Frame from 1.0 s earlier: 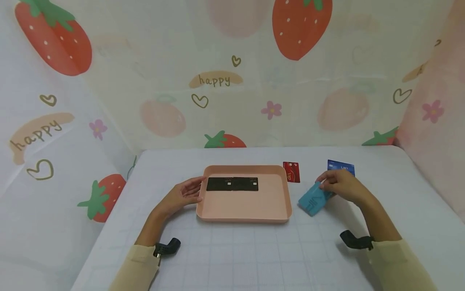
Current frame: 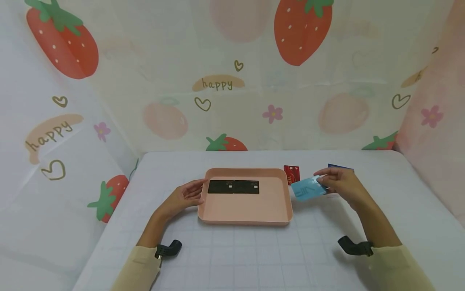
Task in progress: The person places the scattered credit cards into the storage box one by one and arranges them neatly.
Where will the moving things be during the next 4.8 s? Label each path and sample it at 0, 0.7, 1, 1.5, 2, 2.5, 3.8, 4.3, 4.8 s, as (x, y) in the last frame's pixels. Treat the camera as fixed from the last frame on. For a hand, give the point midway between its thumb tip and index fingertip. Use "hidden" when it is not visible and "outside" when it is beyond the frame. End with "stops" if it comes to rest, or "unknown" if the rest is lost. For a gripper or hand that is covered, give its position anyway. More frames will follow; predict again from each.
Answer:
light blue card: (309, 189) (297, 184) (291, 182) (281, 179) (272, 178) (264, 179) (258, 183) stops
right hand: (308, 174) (296, 169) (292, 168) (282, 168) (274, 168) (267, 169) (261, 173) stops

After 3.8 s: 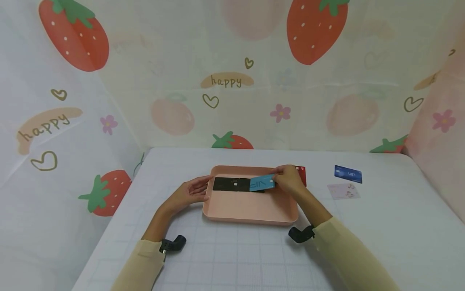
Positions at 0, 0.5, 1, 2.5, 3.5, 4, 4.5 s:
right hand: (267, 172) (266, 172) (265, 173) (275, 173) (317, 162) (331, 171) (336, 181)

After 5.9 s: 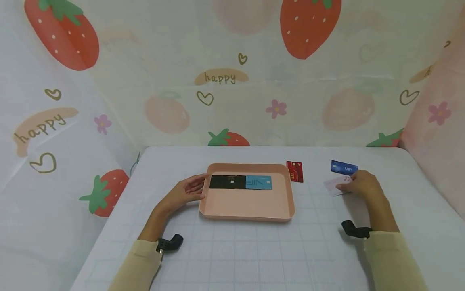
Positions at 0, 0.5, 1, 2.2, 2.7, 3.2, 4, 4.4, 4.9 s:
pale pink patterned card: (339, 186) (340, 186) (339, 185) (325, 168) (311, 167) (298, 171) (281, 172) (273, 173) (259, 177)
right hand: (335, 182) (340, 181) (339, 178) (325, 160) (314, 159) (301, 161) (284, 163) (276, 164) (263, 167)

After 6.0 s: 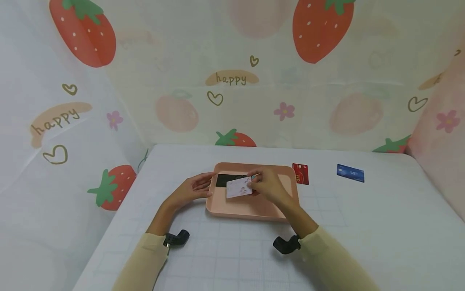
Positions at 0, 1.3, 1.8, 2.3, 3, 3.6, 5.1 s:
pale pink patterned card: (240, 188) (226, 194) stops
right hand: (244, 178) (232, 186) (232, 186) (233, 186) (240, 179) (260, 168) (291, 161)

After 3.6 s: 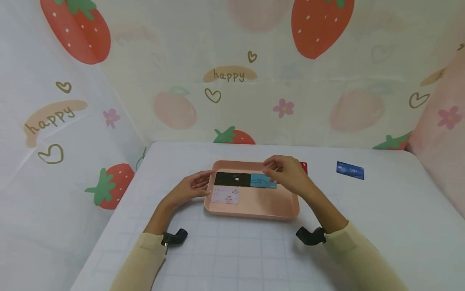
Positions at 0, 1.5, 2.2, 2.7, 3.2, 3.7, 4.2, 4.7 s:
red VIP card: (304, 167) (304, 167) (300, 172) (301, 171) (301, 171) (306, 170) (311, 169) (313, 166)
right hand: (258, 167) (291, 158) (291, 165) (291, 167) (292, 168) (298, 167) (307, 160) (311, 155)

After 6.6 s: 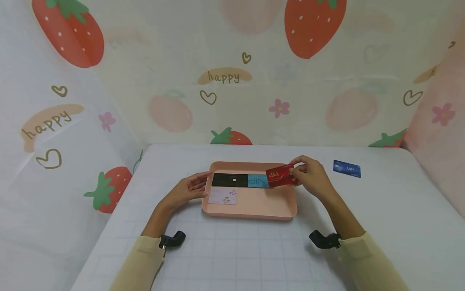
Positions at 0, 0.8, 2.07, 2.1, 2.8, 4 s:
red VIP card: (281, 175) (273, 182) (261, 190) (261, 190) (254, 192) (250, 197)
right hand: (284, 165) (275, 171) (264, 178) (263, 179) (256, 183) (253, 186)

